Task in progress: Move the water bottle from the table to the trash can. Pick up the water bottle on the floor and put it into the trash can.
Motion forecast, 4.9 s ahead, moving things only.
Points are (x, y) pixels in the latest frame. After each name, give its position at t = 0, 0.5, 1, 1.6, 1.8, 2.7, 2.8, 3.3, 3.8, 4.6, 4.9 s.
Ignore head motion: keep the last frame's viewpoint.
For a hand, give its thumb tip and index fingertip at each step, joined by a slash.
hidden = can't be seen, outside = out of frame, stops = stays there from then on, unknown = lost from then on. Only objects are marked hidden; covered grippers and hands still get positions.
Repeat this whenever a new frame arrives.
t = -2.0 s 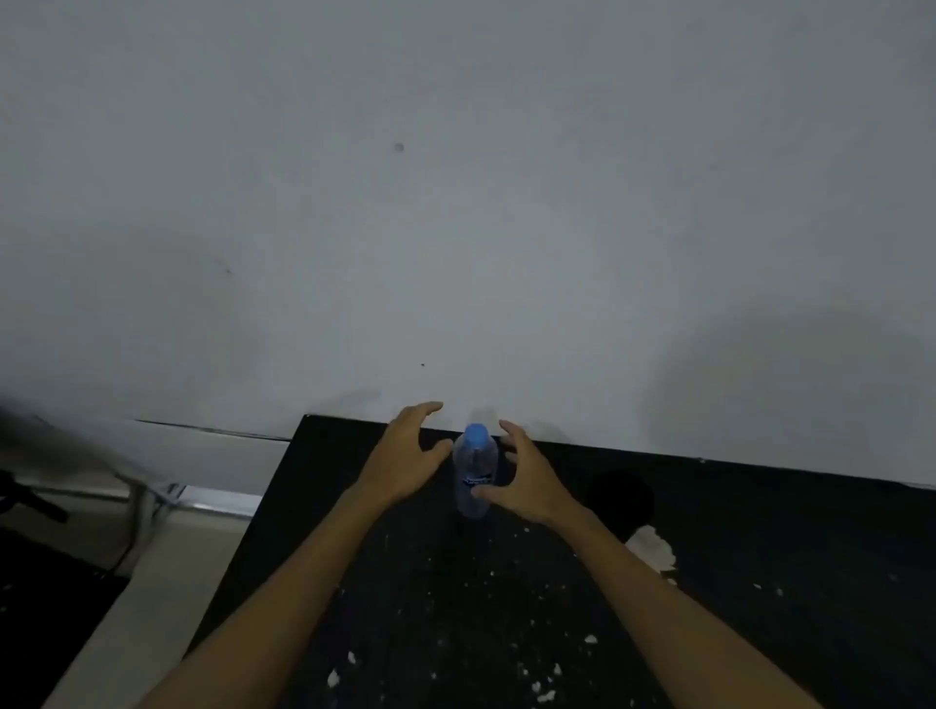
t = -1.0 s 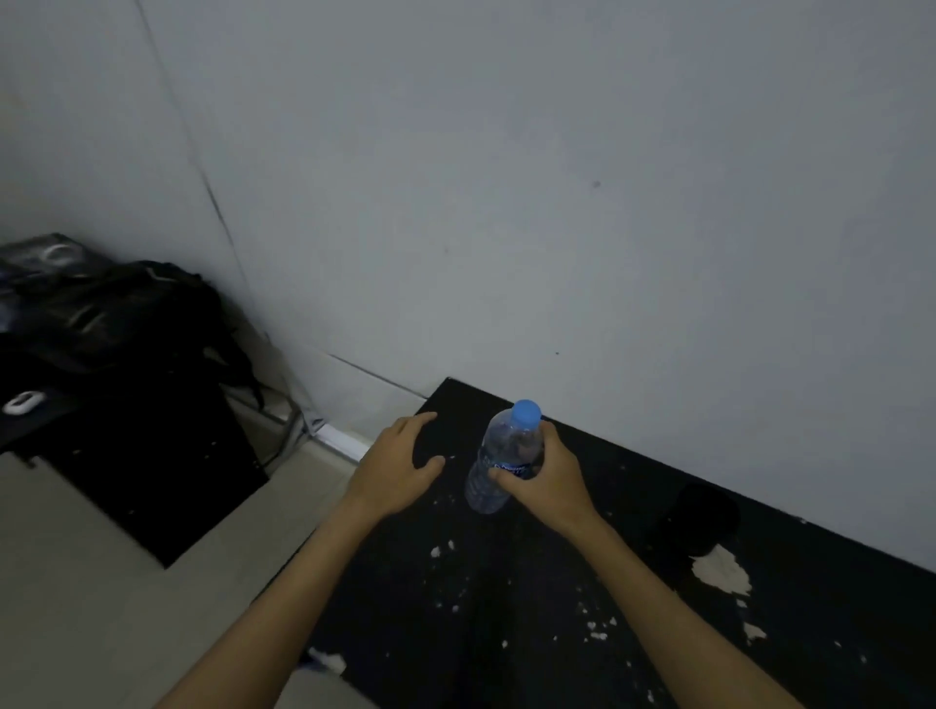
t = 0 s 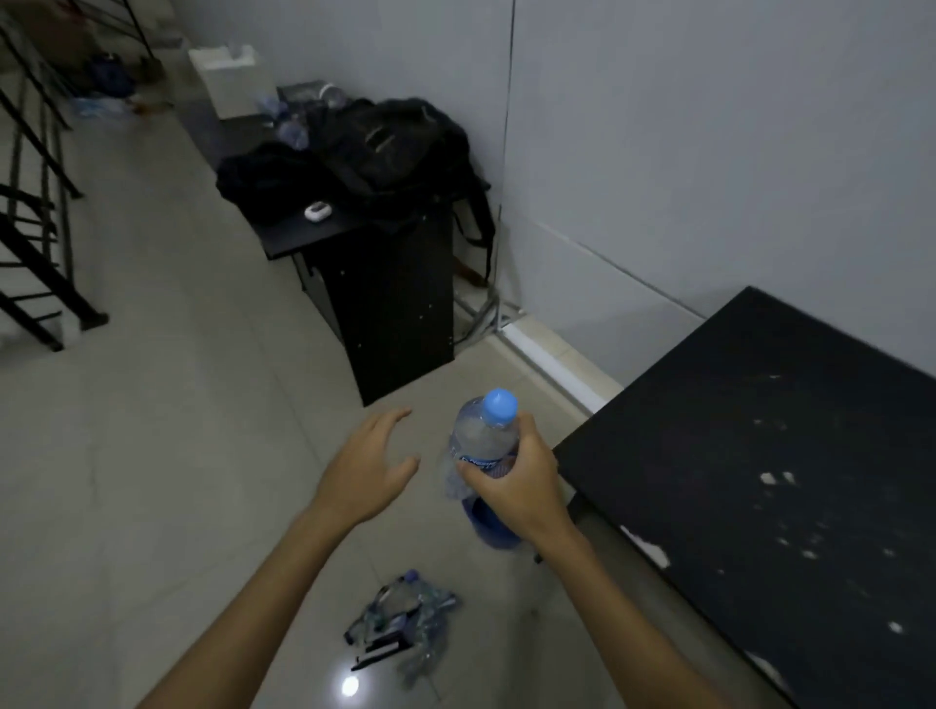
clear water bottle with blue cap and blue label: (483, 444) (493, 481) (495, 501) (495, 482) stops
clear bottle with lilac cap and green label: (427, 594) (427, 594) (427, 594) (427, 594) (427, 594) (458, 524) (477, 505) (501, 516) hidden hidden hidden
crumpled clear bottle with dark blue cap: (383, 608) (383, 608) (383, 608) (383, 608) (376, 650) (404, 590) (416, 576) (491, 515) (489, 536) hidden hidden
crushed clear bottle with lilac cap: hidden (425, 633) (425, 633) (425, 633) (425, 633) (425, 633) (425, 633) (425, 633) (425, 633) (415, 631) (421, 585)
left hand: (419, 452)/(408, 405) (437, 543)/(432, 509) (431, 576)/(424, 544) (414, 616)/(413, 583) (403, 612)/(396, 581) (404, 590)/(395, 569) (412, 580)/(404, 559) (485, 505)/(484, 481) (474, 516)/(468, 490) (399, 639)/(397, 610) (421, 653)/(409, 633)
right hand: (460, 460)/(488, 421) (474, 506)/(493, 479) (484, 505)/(501, 478) (432, 592)/(426, 575) (424, 601)/(428, 582) (454, 543)/(460, 522) (469, 521)/(480, 504) (499, 514)/(510, 494) (497, 524)/(500, 505) (413, 654)/(412, 618) (420, 614)/(421, 584)

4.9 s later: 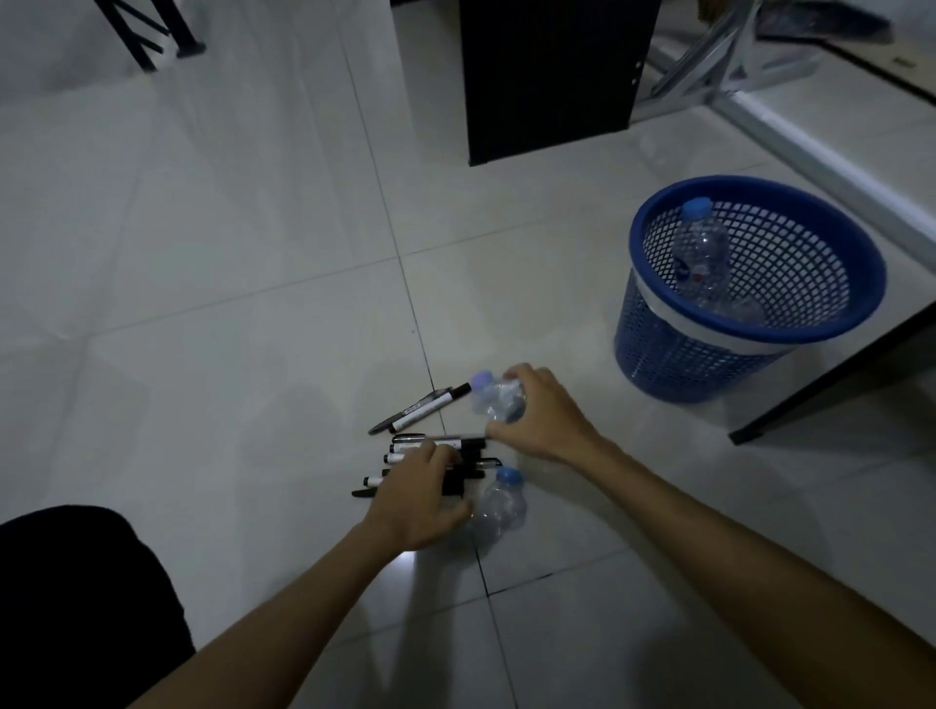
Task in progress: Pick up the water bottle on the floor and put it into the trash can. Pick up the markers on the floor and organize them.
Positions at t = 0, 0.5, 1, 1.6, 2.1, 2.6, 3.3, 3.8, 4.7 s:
crushed clear bottle with lilac cap: (500, 398) (588, 233) (710, 273) (720, 316) (720, 316) hidden hidden hidden hidden
crushed clear bottle with blue cap: (494, 510) (493, 508) (565, 281) (721, 270) (669, 277) hidden hidden hidden hidden
bunch of markers and gray pens: (408, 412) (408, 412) (408, 412) (408, 412) (408, 412) (408, 412) (378, 396) (369, 386) (419, 432)
bunch of markers and black pens: (429, 408) (429, 408) (429, 408) (429, 408) (429, 408) (439, 410) (422, 416) (459, 374) (510, 368)
left hand: (473, 500)/(459, 462) (469, 535)/(479, 486) (550, 329)/(543, 273) (721, 248)/(718, 183) (448, 336)/(457, 309) (396, 426)/(398, 411) (381, 398)/(379, 388) (377, 400)/(379, 394) (423, 439)/(431, 432)
right hand: (487, 429)/(502, 384) (570, 271)/(603, 205) (695, 272)/(745, 241) (846, 192)/(895, 128) (531, 312)/(527, 286) (470, 397)/(457, 395) (439, 407)/(427, 406) (448, 402)/(443, 400) (506, 403)/(510, 401)

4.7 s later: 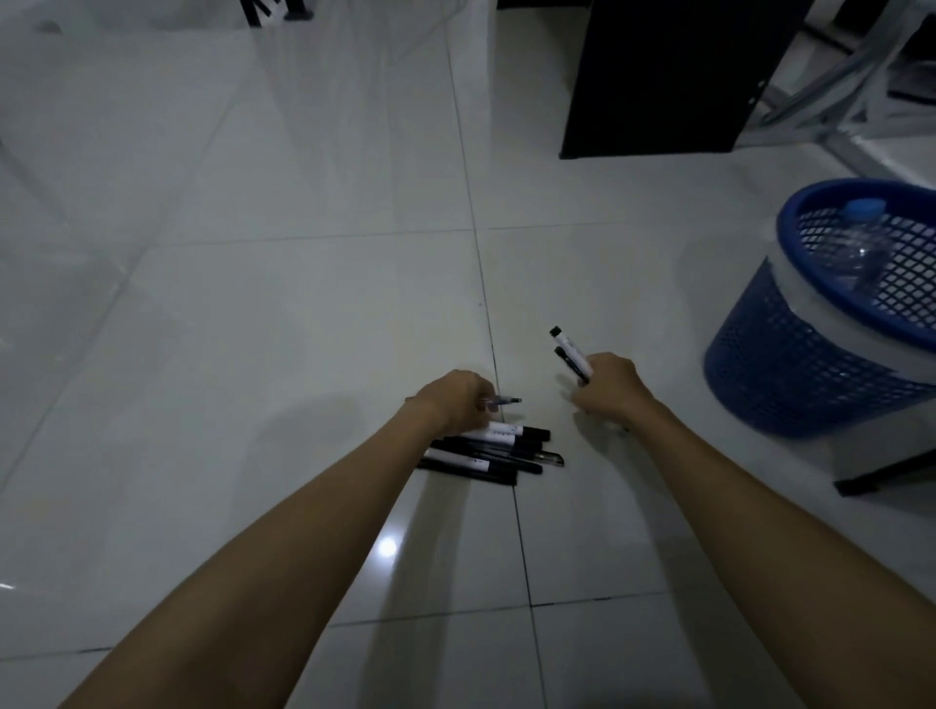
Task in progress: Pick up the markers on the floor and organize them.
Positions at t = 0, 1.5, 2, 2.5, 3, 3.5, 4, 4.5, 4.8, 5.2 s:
bunch of markers and gray pens: (488, 401) (506, 419) (506, 433) (514, 451) (438, 369) (425, 404) (479, 457) (426, 391) (362, 407) (358, 402)
bunch of markers and black pens: (579, 364) (586, 391) (593, 394) (590, 399) (520, 403) (487, 432) (575, 417) (510, 413) (441, 462) (464, 441)
left hand: (482, 414)/(489, 411) (498, 443)/(495, 431) (502, 452)/(502, 433) (497, 436)/(501, 424) (425, 385)/(427, 378) (422, 414)/(425, 414) (464, 478)/(469, 456) (435, 400)/(428, 405) (382, 382)/(390, 398) (373, 376)/(383, 386)
right hand: (581, 394)/(588, 392) (581, 407)/(608, 407) (581, 401)/(591, 409) (578, 402)/(581, 407) (516, 441)/(527, 429) (503, 463)/(507, 441) (574, 438)/(587, 435) (503, 447)/(518, 439) (443, 507)/(453, 477) (461, 471)/(472, 455)

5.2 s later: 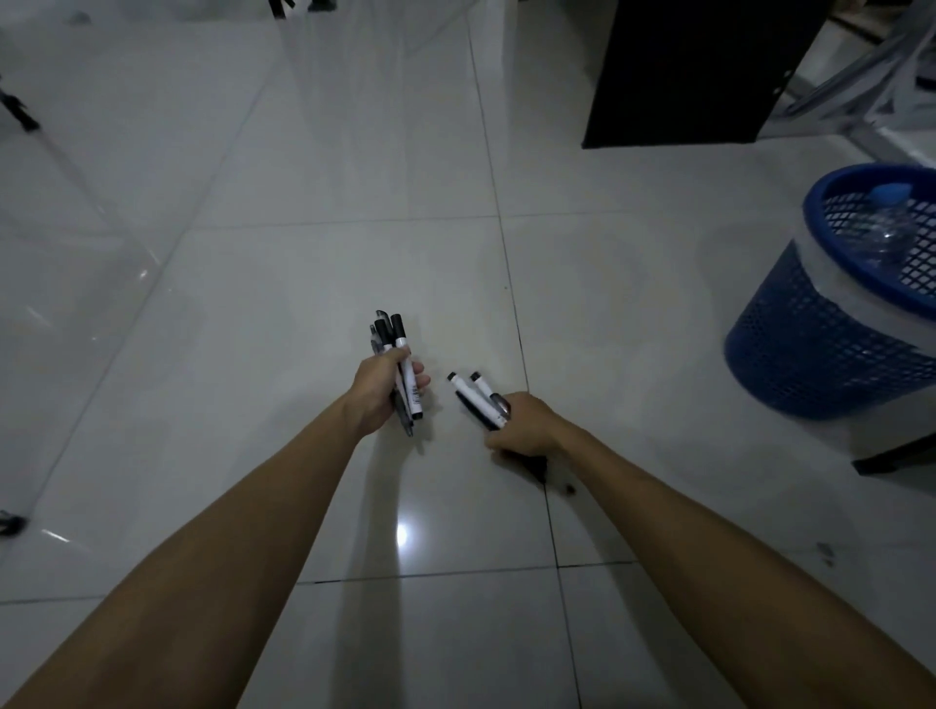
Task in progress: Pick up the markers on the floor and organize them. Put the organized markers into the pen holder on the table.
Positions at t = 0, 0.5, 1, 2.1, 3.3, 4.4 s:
bunch of markers and gray pens: (398, 371) (449, 296) hidden hidden hidden hidden
bunch of markers and black pens: (493, 414) (583, 328) hidden hidden hidden hidden
left hand: (407, 351)/(415, 361) (474, 279)/(474, 283) unknown
right hand: (490, 442)/(500, 428) (545, 331)/(555, 331) unknown

